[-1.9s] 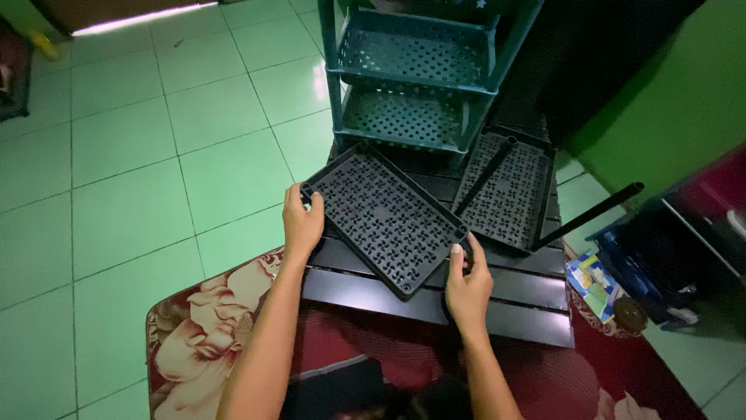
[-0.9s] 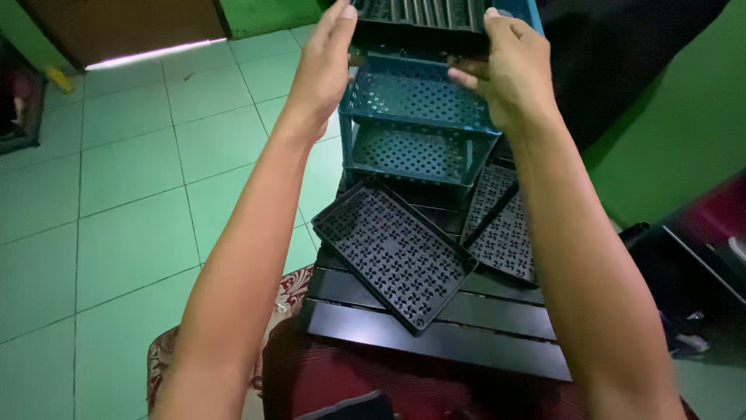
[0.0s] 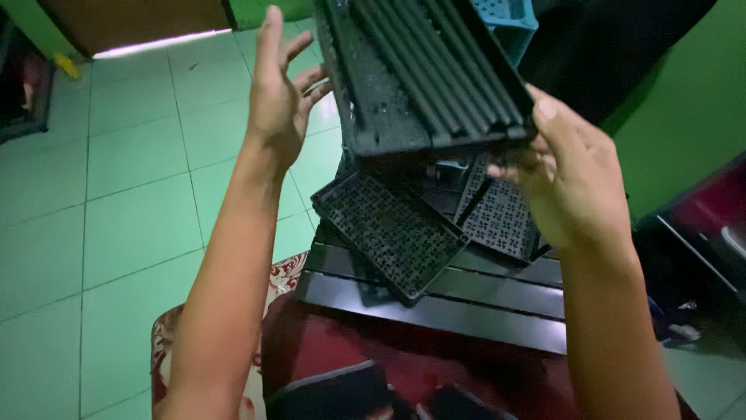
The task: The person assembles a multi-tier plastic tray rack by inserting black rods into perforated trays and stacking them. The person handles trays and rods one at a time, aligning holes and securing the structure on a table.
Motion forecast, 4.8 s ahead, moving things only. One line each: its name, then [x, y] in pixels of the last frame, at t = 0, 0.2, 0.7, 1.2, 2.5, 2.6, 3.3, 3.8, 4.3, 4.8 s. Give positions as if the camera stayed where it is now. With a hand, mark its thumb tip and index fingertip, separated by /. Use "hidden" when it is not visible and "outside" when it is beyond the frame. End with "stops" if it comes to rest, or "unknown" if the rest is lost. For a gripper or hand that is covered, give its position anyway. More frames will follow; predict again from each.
black tray holding loose rods: [420, 64] [389, 145] [379, 233] [391, 224] stops
black perforated tray with corner posts: [504, 212] [504, 212] [504, 212] [504, 212] [504, 212] [504, 212] [523, 206] [587, 218] [617, 224] [649, 235]
black plastic rod: [578, 225] [578, 225] [578, 225] [578, 225] [578, 225] [578, 225] [573, 231] [578, 253] [639, 216] [664, 226]
left hand: [269, 30]/[276, 9] [254, 73]/[268, 59] [303, 200]/[304, 191] [321, 201]/[307, 189] [314, 209]/[298, 205] [347, 241]/[323, 230] [417, 279]/[410, 253] [517, 309]/[514, 277] [531, 297]/[530, 272] [517, 274]/[525, 247]
right hand: [546, 105]/[510, 84] [514, 182]/[482, 161] [465, 248]/[463, 242] [471, 241]/[477, 233] [457, 240]/[469, 232] [455, 242]/[464, 233] [544, 243]/[550, 239] [542, 263]/[548, 259] [587, 238]/[580, 233] [627, 228]/[620, 220]

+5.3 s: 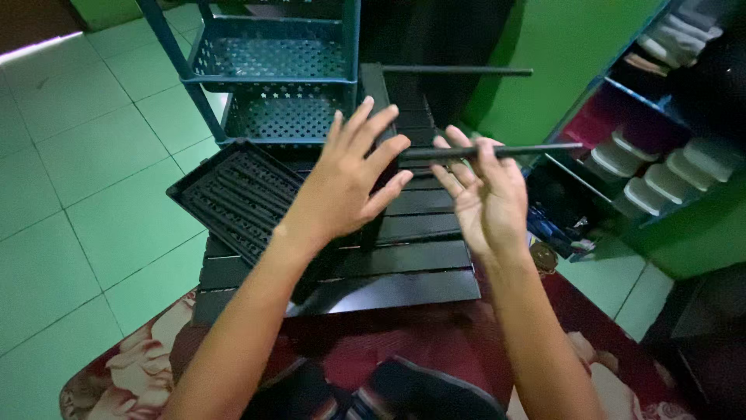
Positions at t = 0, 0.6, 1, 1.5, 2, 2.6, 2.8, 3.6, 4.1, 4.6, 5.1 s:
black perforated tray with corner posts: [380, 146] [367, 149] [371, 153] [368, 156] [367, 155] [365, 151] [366, 153] [370, 150] [369, 149] [373, 141] [379, 131]
black plastic rod: [490, 150] [476, 165] [483, 165] [483, 160] [477, 166] [475, 160] [477, 160] [480, 160] [489, 164] [415, 179] [262, 188]
left hand: [405, 179]/[403, 141] [382, 133]/[392, 125] [384, 142]/[391, 129] [370, 138]/[384, 133] [368, 138]/[383, 133] [358, 133]/[373, 101] [359, 135]/[373, 101] [364, 136]/[376, 102] [365, 131]/[386, 108] [397, 162]/[377, 101] [401, 151]/[365, 98]
right hand: [492, 146]/[482, 142] [457, 160]/[467, 170] [417, 155]/[445, 183] [412, 144]/[437, 163] [439, 158]/[462, 182] [451, 171]/[458, 160] [452, 161]/[458, 166] [458, 160]/[463, 160] [475, 173]/[478, 148] [434, 219]/[414, 189] [261, 177]/[261, 168]

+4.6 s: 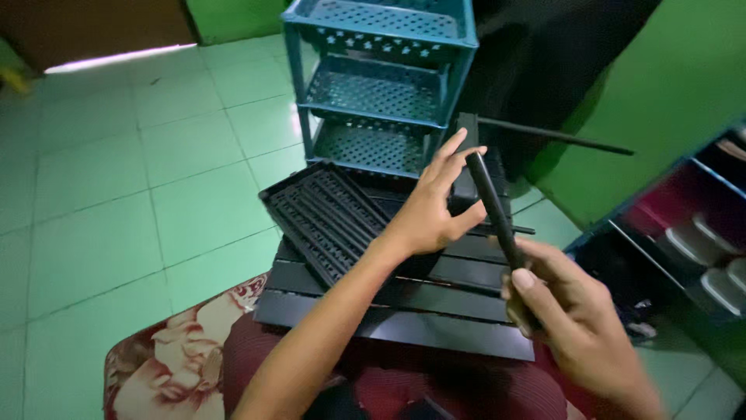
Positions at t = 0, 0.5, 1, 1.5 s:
black plastic rod: [504, 233] [342, 206] [339, 215] hidden
right hand: [518, 276]/[500, 242] [344, 196]/[345, 188] [345, 196]/[341, 182] [577, 173]/[581, 153]

